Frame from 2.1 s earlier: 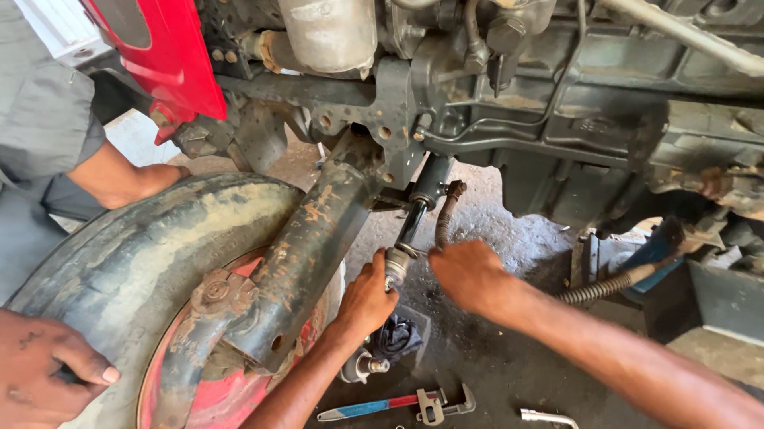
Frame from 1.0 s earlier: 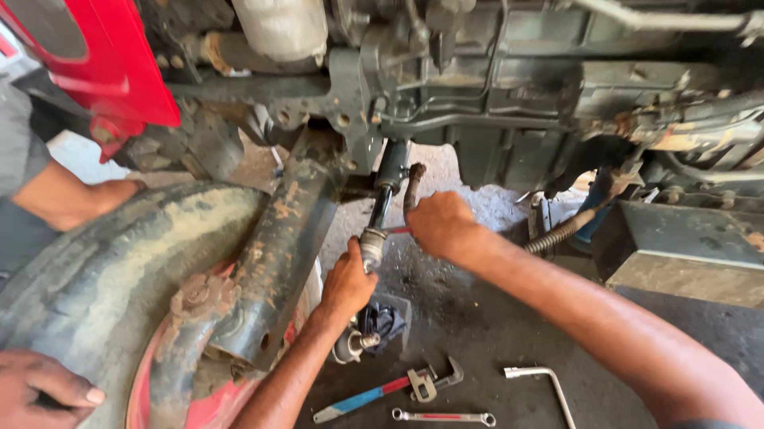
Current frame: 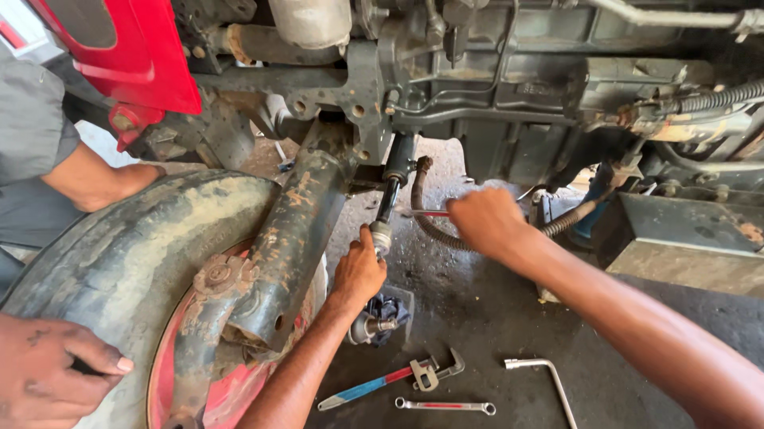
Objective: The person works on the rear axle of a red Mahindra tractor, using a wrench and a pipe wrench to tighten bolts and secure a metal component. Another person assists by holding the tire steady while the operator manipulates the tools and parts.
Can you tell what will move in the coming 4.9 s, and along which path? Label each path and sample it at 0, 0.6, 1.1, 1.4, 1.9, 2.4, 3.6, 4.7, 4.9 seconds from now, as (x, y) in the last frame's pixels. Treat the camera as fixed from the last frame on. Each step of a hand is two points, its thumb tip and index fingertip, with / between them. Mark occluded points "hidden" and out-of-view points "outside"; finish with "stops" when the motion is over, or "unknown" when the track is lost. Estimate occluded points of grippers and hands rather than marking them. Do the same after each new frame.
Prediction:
open-end wrench with red and yellow grip: (444, 213) (420, 222) (424, 231) (420, 228) (449, 317) (489, 328) (449, 215) (437, 222) (440, 229)
left hand: (382, 262)/(360, 225) (383, 261)/(361, 223) (380, 258)/(355, 221) (378, 257)/(356, 221) (379, 254)/(355, 218) (433, 257)/(432, 216) (435, 217)/(441, 205) (428, 227)/(438, 205) (432, 227)/(440, 199)
right hand: (462, 220)/(461, 216) (439, 231)/(437, 227) (432, 239)/(425, 215) (428, 239)/(438, 231) (448, 320)/(444, 318) (505, 338)/(490, 332) (452, 228)/(447, 227) (437, 240)/(431, 232) (441, 246)/(439, 241)

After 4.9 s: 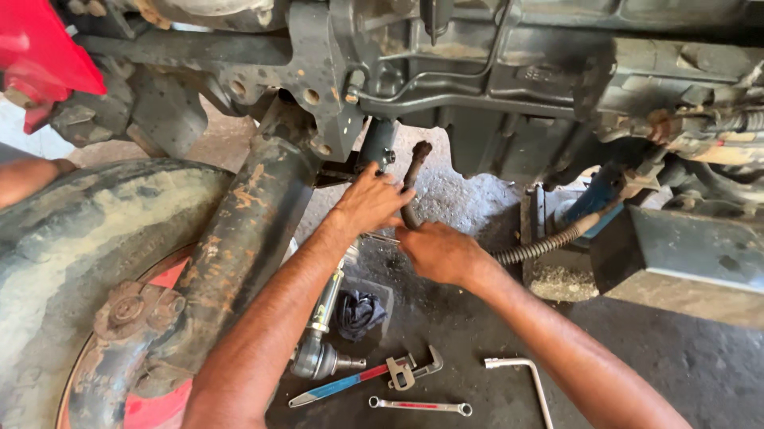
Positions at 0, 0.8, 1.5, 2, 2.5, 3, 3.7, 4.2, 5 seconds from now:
open-end wrench with red and yellow grip: (400, 242) (385, 250) (313, 237) (296, 223) (295, 219) (293, 237) (291, 221) stops
pipe wrench with red and blue handle: (366, 375) (366, 375) (366, 375) (366, 375) (366, 375) (366, 375) (365, 380) (383, 394) hidden
steel tie rod with ball joint: (327, 298) (327, 298) (317, 298) (311, 298) (331, 273) (338, 301) (343, 285) stops
left hand: (399, 222)/(409, 188) (382, 213)/(361, 157) (343, 263)/(316, 215) (343, 260)/(333, 205) (360, 249)/(304, 207) (348, 262)/(315, 216) (355, 242)/(319, 212) (224, 338)/(233, 305) outside
right hand: (407, 251)/(404, 243) (383, 268)/(386, 269) (339, 218)/(325, 216) (283, 222)/(273, 225) (295, 249)/(289, 253) (340, 333)/(337, 335) (369, 387)/(359, 371) (391, 399)/(384, 394) unknown

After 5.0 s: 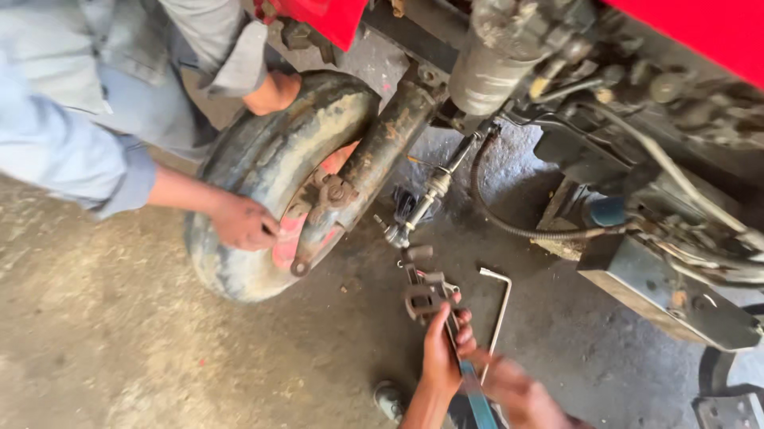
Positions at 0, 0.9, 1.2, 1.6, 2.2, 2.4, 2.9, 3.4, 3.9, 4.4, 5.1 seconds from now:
pipe wrench with red and blue handle: (457, 346) (476, 191) (479, 192) (488, 189) (499, 191) (499, 182) (504, 178) (506, 186) (527, 214) (488, 176) (484, 169)
steel tie rod with ball joint: (421, 209) (410, 248) (413, 244) (416, 242) (412, 241) (411, 240) (409, 239) (410, 242) (420, 238) (409, 238) (408, 236)
left hand: (442, 315)/(457, 307) (419, 193)/(403, 175) (424, 187)/(413, 173) (427, 185)/(420, 174) (457, 203)/(454, 171) (448, 192)/(457, 174) (449, 195)/(456, 180) (449, 200)/(458, 183) (443, 205)/(444, 178) (441, 197)/(448, 181) (439, 187)/(443, 172)
right hand: (496, 403)/(472, 383) (507, 238)/(500, 233) (513, 236)/(517, 237) (523, 235)/(519, 232) (529, 233)/(528, 226) (531, 229)/(529, 223) (535, 223)/(531, 218) (541, 230)/(554, 223) (560, 261)/(561, 251) (546, 224)/(529, 210) (534, 212)/(525, 202)

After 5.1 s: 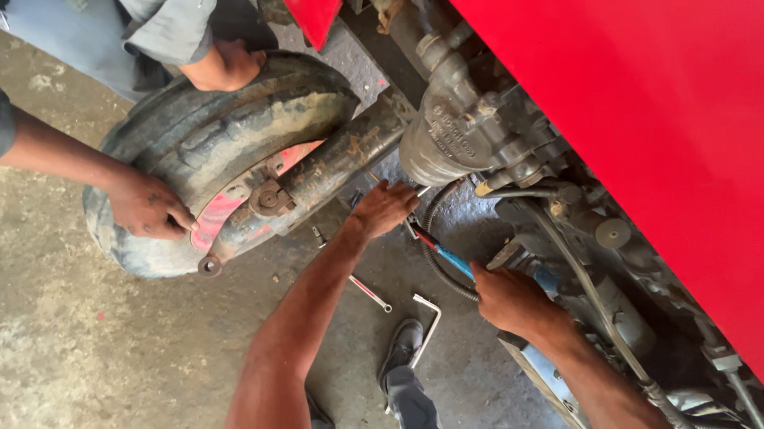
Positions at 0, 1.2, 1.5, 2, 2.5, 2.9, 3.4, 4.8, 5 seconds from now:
pipe wrench with red and blue handle: (445, 254) (449, 257) (458, 270) (452, 274) (446, 268) (447, 262) (443, 239) (461, 256) (453, 264)
steel tie rod with ball joint: (353, 236) (354, 242) (354, 239) (348, 234) (347, 229) (346, 216) (362, 210) (363, 218) (361, 223)
left hand: (398, 211)/(409, 196) (401, 232)/(384, 193) (384, 218)/(385, 189) (379, 199)/(377, 186) (385, 202)/(379, 182) (392, 201)/(383, 175) (392, 189)/(386, 167) (385, 189)/(391, 177) (388, 195)/(390, 172)
right hand: (486, 289)/(480, 272) (493, 299)/(490, 287) (501, 316)/(498, 293) (488, 317)/(491, 307) (472, 312)/(480, 297) (467, 290)/(473, 273) (468, 250)/(475, 243) (437, 250)/(452, 245) (431, 256)/(449, 248)

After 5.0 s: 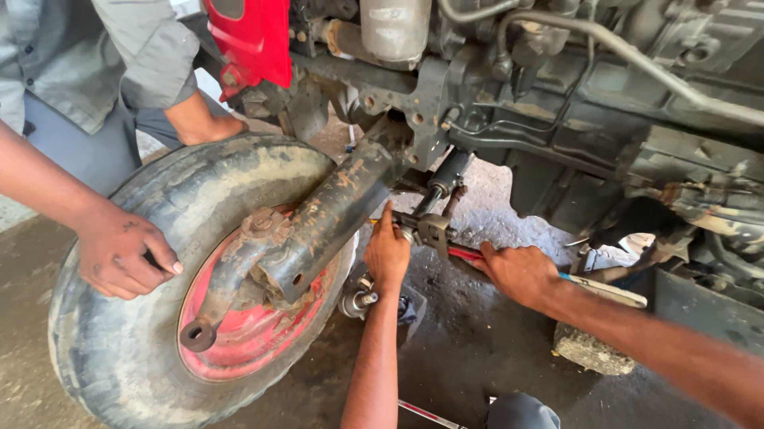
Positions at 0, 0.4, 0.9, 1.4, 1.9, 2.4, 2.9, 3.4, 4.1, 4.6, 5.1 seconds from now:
pipe wrench with red and blue handle: (507, 263) (514, 238) (494, 199) (503, 272) (499, 218) (512, 277) (503, 218) (511, 259) (511, 269) (513, 230) (512, 245)
left hand: (395, 224)/(387, 200) (391, 223)/(384, 200) (392, 222)/(388, 206) (441, 263)/(440, 232) (382, 228)/(388, 214) (390, 229)/(390, 207) (385, 229)/(390, 217) (388, 227)/(384, 208) stops
right hand: (476, 264)/(491, 251) (470, 244)/(486, 232) (473, 218)/(479, 213) (477, 273)/(490, 262) (464, 237)/(480, 227) (477, 274)/(491, 264) (478, 233)/(487, 230) (480, 262)/(492, 256) (478, 268)/(491, 261) (483, 241)/(491, 238) (472, 250)/(487, 250)

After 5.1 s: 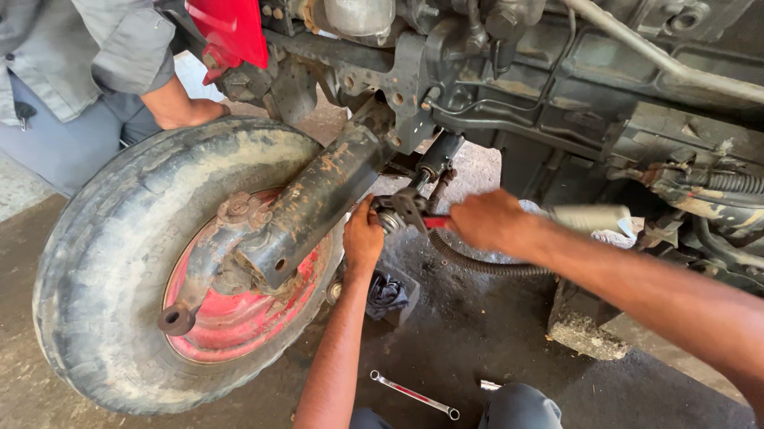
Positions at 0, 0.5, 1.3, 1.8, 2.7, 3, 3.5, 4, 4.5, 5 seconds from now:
open-end wrench with red and yellow grip: (354, 208) (354, 208) (386, 204) (390, 211) (386, 207) (384, 206) (395, 202) hidden hidden hidden
pipe wrench with red and blue handle: (489, 222) (495, 215) (486, 220) (496, 228) (500, 224) (499, 224) (503, 244) (488, 207) (473, 194) (469, 176)
steel tie rod with ball joint: (363, 256) (364, 255) (376, 260) (376, 260) (376, 260) (376, 260) (376, 260) (378, 252) (379, 254) (366, 240)
left hand: (371, 210)/(369, 192) (368, 209)/(369, 192) (383, 192)/(380, 196) (401, 210)/(399, 216) (384, 208)/(393, 209) (390, 202)/(397, 205) (399, 186)/(393, 195) (381, 195)/(379, 198) (380, 194)/(379, 201) (368, 189)/(362, 195)
right hand: (449, 229)/(465, 228) (453, 224)/(468, 213) (489, 230)/(505, 224) (523, 240)/(538, 237) (528, 238)/(543, 235) (526, 237)/(542, 237) (534, 260)/(540, 248) (511, 212)/(539, 208) (494, 192)/(513, 182) (513, 175)/(524, 175)

